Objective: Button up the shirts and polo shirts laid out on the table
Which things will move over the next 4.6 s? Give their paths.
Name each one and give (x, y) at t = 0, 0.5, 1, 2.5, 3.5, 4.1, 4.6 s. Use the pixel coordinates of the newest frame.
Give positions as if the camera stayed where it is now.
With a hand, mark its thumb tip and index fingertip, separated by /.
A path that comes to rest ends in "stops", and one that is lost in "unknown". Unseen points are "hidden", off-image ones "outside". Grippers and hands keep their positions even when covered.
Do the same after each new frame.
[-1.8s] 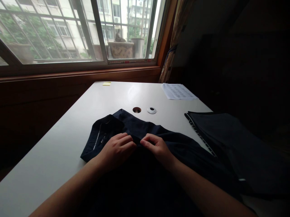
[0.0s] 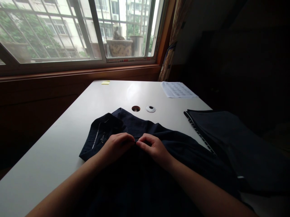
left hand: (133, 143)/(134, 142) (133, 142)/(135, 140) (134, 144)/(135, 144) (134, 151)/(138, 151) (135, 153)/(136, 153) (134, 153)/(135, 151) (133, 152)/(134, 150)
right hand: (138, 143)/(138, 146) (136, 146)/(136, 146) (137, 144)/(137, 147) (139, 145)/(141, 146) (139, 146)/(141, 148) (142, 141)/(144, 143) (143, 140)/(144, 142)

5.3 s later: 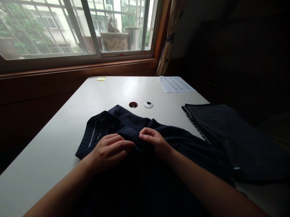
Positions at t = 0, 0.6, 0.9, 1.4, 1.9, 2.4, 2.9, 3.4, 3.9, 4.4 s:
navy collared shirt: (142, 160) (142, 161) (142, 161) (142, 161) (141, 162) (142, 164) (142, 167) stops
left hand: (128, 150)/(130, 151) (128, 149)/(132, 148) (128, 150)/(127, 154) (128, 150)/(130, 152) (129, 150)/(131, 151) (129, 147)/(135, 145) (126, 150)/(132, 154) (124, 152)/(127, 158) (131, 153)/(137, 151) (137, 151)/(141, 148)
right hand: (140, 136)/(142, 138) (140, 136)/(141, 139) (139, 136)/(141, 139) (139, 136)/(141, 138) (142, 129)/(141, 138) (144, 120)/(140, 131) (148, 151)/(144, 143) (145, 139)/(145, 140) (147, 134)/(148, 137) (144, 140)/(145, 142)

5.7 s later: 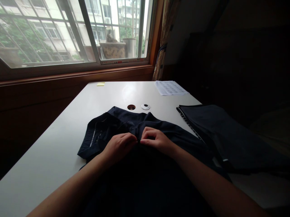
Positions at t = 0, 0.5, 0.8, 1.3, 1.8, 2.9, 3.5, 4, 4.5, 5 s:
left hand: (136, 142)/(136, 142) (139, 149)/(140, 145) (137, 147)/(138, 146) (136, 147)/(138, 146) (136, 149)/(137, 148) (137, 145)/(140, 136) (134, 143)/(136, 142) stops
right hand: (141, 142)/(143, 144) (141, 140)/(145, 143) (141, 141)/(144, 144) (141, 141)/(145, 144) (147, 132)/(150, 135) (143, 139)/(142, 141) (141, 142)/(141, 142) stops

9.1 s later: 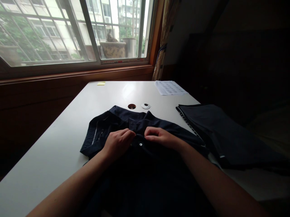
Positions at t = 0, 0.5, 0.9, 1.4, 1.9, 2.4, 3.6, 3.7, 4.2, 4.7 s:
navy collared shirt: (142, 162) (136, 161) (134, 162) (134, 159) (136, 159) (139, 159) stops
left hand: (133, 136)/(133, 137) (125, 128)/(126, 130) (122, 125)/(123, 126) (123, 125)/(123, 127) (123, 127)/(125, 126) (138, 144)/(140, 141) (139, 147)/(135, 144) (140, 148)/(136, 143) (136, 144)/(137, 143) (135, 143)/(136, 144)
right hand: (146, 139)/(147, 140) (152, 143)/(153, 143) (148, 140)/(148, 141) (145, 132)/(147, 136) (147, 133)/(148, 137) (144, 140)/(143, 142) (143, 140)/(145, 142) (143, 139)/(146, 141) (145, 137)/(149, 139) (146, 136)/(149, 138)

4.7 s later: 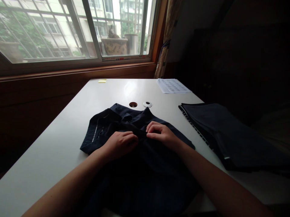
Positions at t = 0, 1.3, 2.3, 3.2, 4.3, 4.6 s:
right hand: (147, 135)/(150, 137) (147, 139)/(148, 140) (148, 134)/(149, 136) (146, 138)/(145, 137) (148, 141)/(146, 137) (155, 144)/(154, 143)

